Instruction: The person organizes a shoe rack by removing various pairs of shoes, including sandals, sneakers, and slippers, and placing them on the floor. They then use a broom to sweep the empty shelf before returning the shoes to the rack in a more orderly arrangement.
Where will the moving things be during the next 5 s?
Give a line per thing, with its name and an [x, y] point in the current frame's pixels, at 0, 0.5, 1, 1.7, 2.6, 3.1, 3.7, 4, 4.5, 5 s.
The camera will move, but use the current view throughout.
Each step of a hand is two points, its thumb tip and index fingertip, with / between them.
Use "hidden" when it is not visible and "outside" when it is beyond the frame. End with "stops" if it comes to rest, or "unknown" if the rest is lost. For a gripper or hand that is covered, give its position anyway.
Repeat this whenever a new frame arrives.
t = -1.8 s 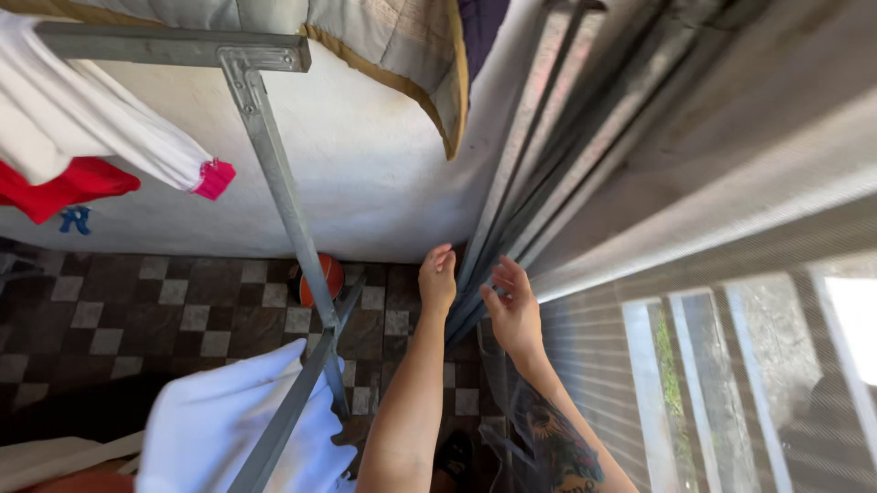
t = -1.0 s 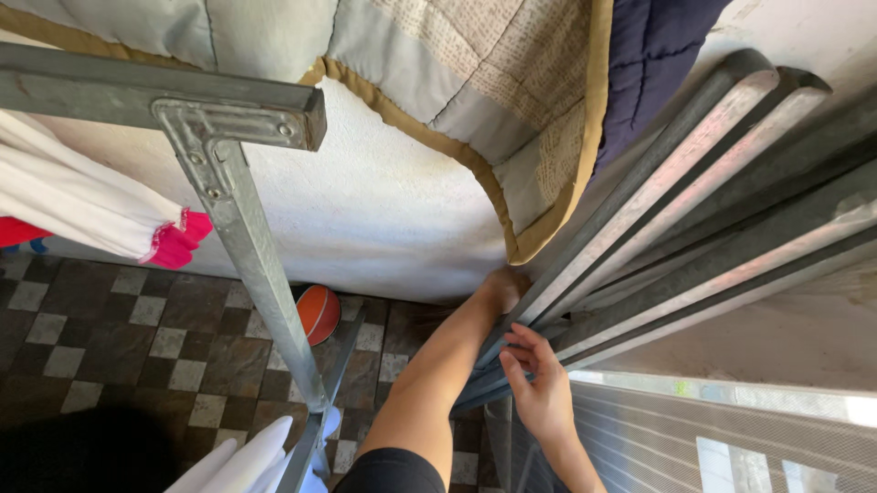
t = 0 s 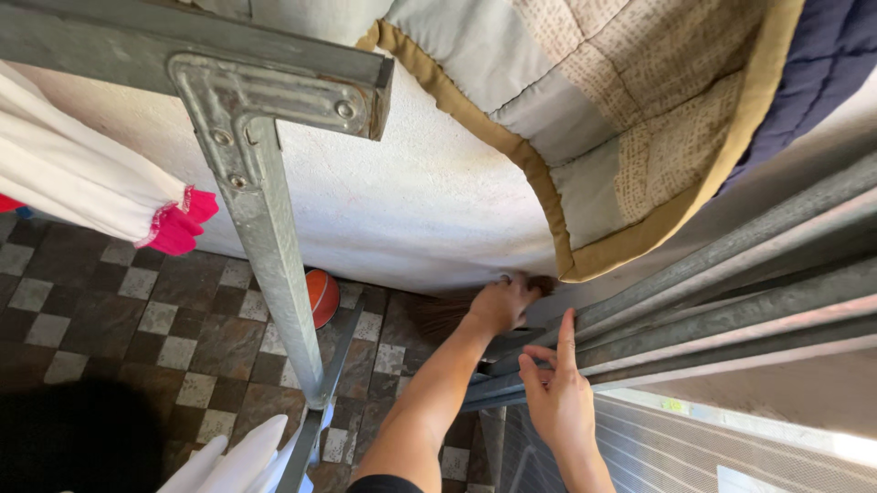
brown stick broom: [459, 315] [479, 320] outside outside outside outside outside outside outside outside
left hand: [523, 314]/[537, 293] [491, 311]/[481, 278] outside outside unknown
right hand: [525, 360]/[577, 311] [517, 381]/[571, 331] outside outside outside outside outside outside outside outside

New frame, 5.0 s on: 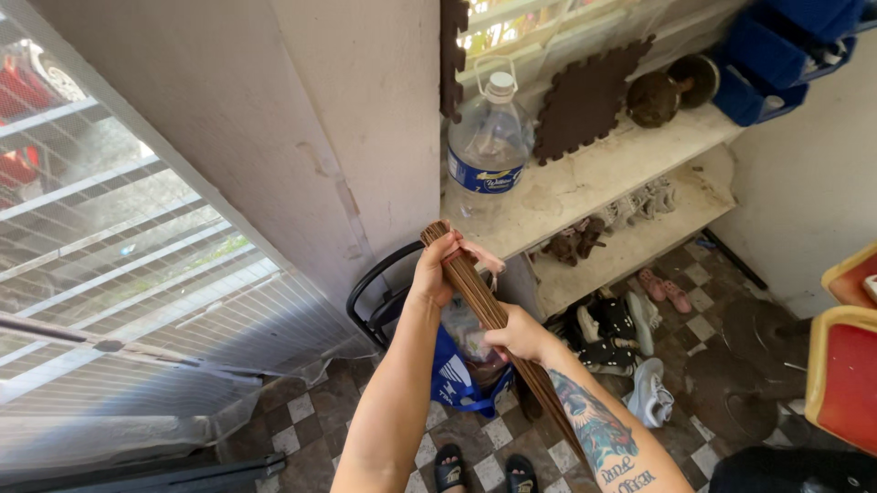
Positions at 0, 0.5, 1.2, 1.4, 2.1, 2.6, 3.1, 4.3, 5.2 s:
brown stick broom: [518, 349] [539, 363] [668, 332] [702, 356] [743, 384] [773, 345] [755, 321] [778, 321] [774, 321]
left hand: [449, 236]/[457, 238] [505, 248]/[509, 253] [772, 368]/[783, 328] [821, 445]/outside [761, 365]/[757, 342] [812, 311]/[799, 294] [828, 281]/[810, 267] [849, 267]/[834, 254] [801, 252]/[778, 230]
right hand: [482, 342]/[483, 330] [518, 345]/[517, 333] [732, 360]/[717, 348] [786, 367]/[754, 373] [835, 407]/[831, 397] [859, 331]/[856, 331] [832, 297]/[827, 297] [853, 286]/[847, 286] [848, 262]/[843, 244]

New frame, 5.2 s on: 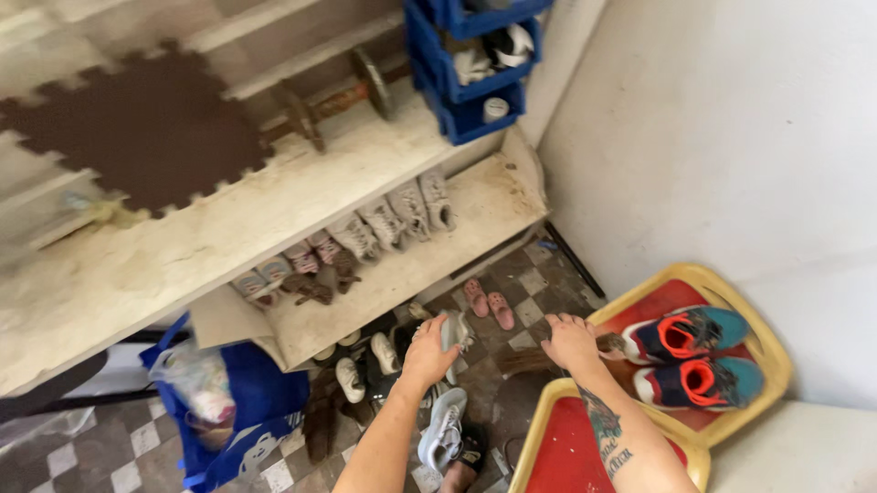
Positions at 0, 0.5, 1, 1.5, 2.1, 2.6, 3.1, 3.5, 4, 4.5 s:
small brown patterned sandal: [307, 288] [307, 288] [307, 288] [314, 287] [326, 287] [386, 322] [400, 376] stops
small brown patterned sandal: [344, 271] [344, 271] [344, 271] [344, 277] [364, 308] [395, 340] [406, 391] stops
left hand: [458, 348]/[444, 314] [349, 356]/[331, 329] [314, 331]/[297, 314] [309, 320]/[307, 311] [322, 330]/[309, 321] [374, 367]/[364, 353] [352, 361]/[342, 349] [294, 344]/[272, 335] [264, 327]/[238, 317] [262, 311]/[251, 300]
right hand: [545, 343]/[549, 315] [407, 325]/[408, 303] [335, 316]/[334, 300] [347, 303]/[341, 297] [365, 322]/[362, 318] [392, 344]/[389, 338] [361, 346]/[360, 336] [302, 337]/[297, 323] [283, 313]/[276, 296] [278, 295]/[275, 284]

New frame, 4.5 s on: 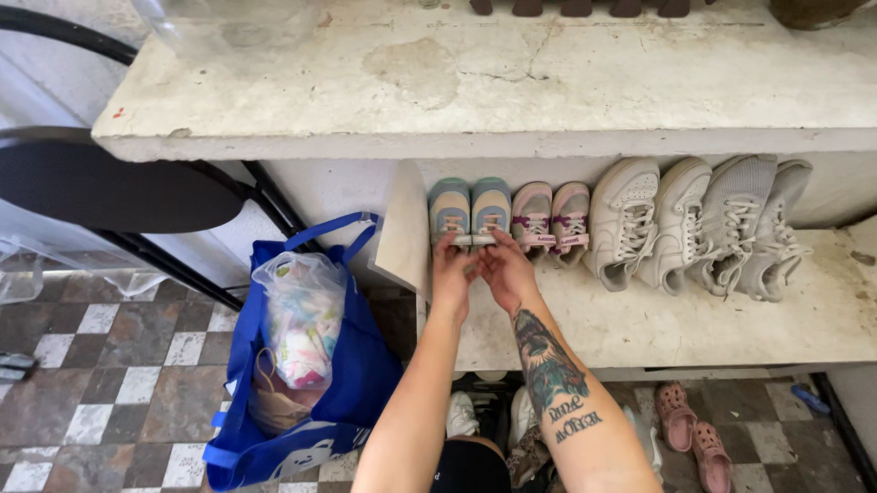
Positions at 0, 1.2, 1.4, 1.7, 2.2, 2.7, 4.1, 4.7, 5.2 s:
small pastel blue sneaker: [449, 216] [519, 322] [522, 317] [518, 315] [501, 303] [498, 314] [569, 312] [546, 342] [568, 384]
small pastel blue sneaker: [491, 214] [576, 345] [575, 341] [601, 332] [611, 330] [620, 337] [631, 353] [662, 379] [646, 415]
left hand: [467, 259]/[454, 237] [547, 353]/[503, 295] [531, 344]/[512, 300] [500, 347]/[502, 306] [487, 351]/[494, 308] [481, 362]/[495, 324] [557, 366]/[587, 327] [557, 336]/[532, 310] [593, 376]/[580, 345]
right hand: [493, 250]/[494, 234] [567, 360]/[602, 311] [579, 359]/[584, 324] [613, 356]/[618, 322] [624, 368]/[626, 333] [635, 371]/[638, 336] [657, 382]/[656, 358] [707, 369]/[724, 347] [683, 396]/[682, 369]

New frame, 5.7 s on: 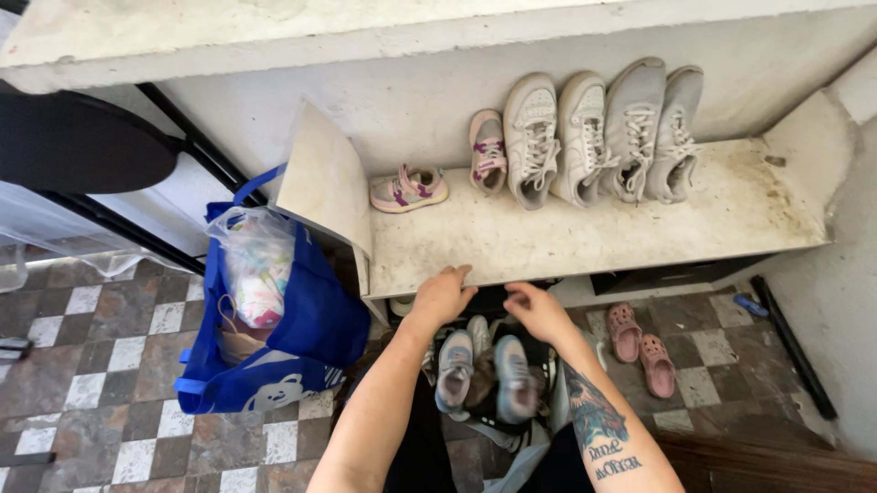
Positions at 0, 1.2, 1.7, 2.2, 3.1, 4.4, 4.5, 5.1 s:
small pink and purple sneaker: [408, 189] [370, 135] [404, 173] [419, 180] [381, 149] [401, 151] [399, 156] [415, 178]
small pink and purple sneaker: [488, 151] [488, 151] [488, 151] [488, 151] [488, 143] [506, 147] [516, 151] [499, 177]
left hand: [472, 291]/[466, 268] [435, 208]/[437, 195] [440, 232]/[445, 216] [435, 208]/[421, 184] [406, 199]/[399, 172] [421, 193]/[408, 163] [422, 191]/[402, 166] [422, 203]/[410, 172]
right hand: [508, 306]/[509, 287] [448, 199]/[444, 188] [457, 206]/[451, 190] [473, 214]/[473, 201] [471, 185]/[472, 155] [515, 170]/[528, 154] [515, 178]/[534, 170] [501, 205]/[518, 195]

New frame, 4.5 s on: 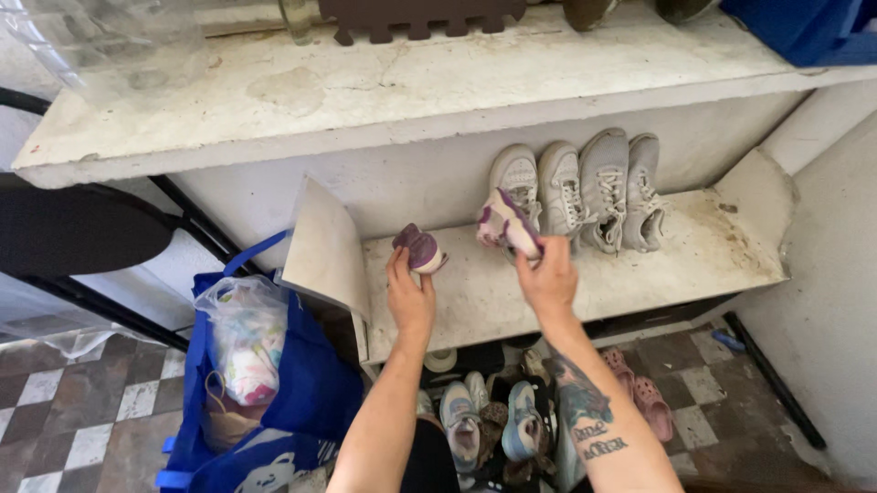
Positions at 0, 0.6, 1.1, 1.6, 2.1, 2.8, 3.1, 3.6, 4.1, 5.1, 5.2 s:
small pink and purple sneaker: [419, 249] [431, 264] [436, 280] [467, 285] [508, 355] outside outside outside outside hidden hidden
small pink and purple sneaker: [508, 225] [499, 252] [518, 280] [553, 301] [563, 361] [548, 490] stops
white leather sneaker: [515, 185] [515, 185] [515, 185] [515, 185] [515, 185] [515, 185] [515, 185] [515, 185] [522, 194] [543, 210] [549, 220]
white leather sneaker: [560, 190] [560, 190] [560, 190] [560, 190] [560, 190] [560, 190] [560, 190] [560, 190] [567, 197] [599, 212] [606, 222]
left hand: [426, 269]/[406, 247] [429, 282]/[417, 254] [433, 286]/[404, 275] [444, 284]/[425, 268] [491, 336]/[471, 310] [508, 439]/[501, 423] [523, 385]/[518, 367] [528, 288]/[521, 273] [538, 255]/[548, 224] [540, 274]/[547, 252] [546, 281]/[547, 254]
right hand: [515, 253]/[532, 245] [505, 280]/[521, 270] [524, 297]/[547, 295] [593, 311]/[601, 312] [589, 347]/[597, 336] [533, 433]/[528, 413] [534, 386]/[536, 366] [566, 304]/[571, 285] [573, 264]/[574, 243] [577, 254]/[601, 224] [588, 254]/[619, 226]

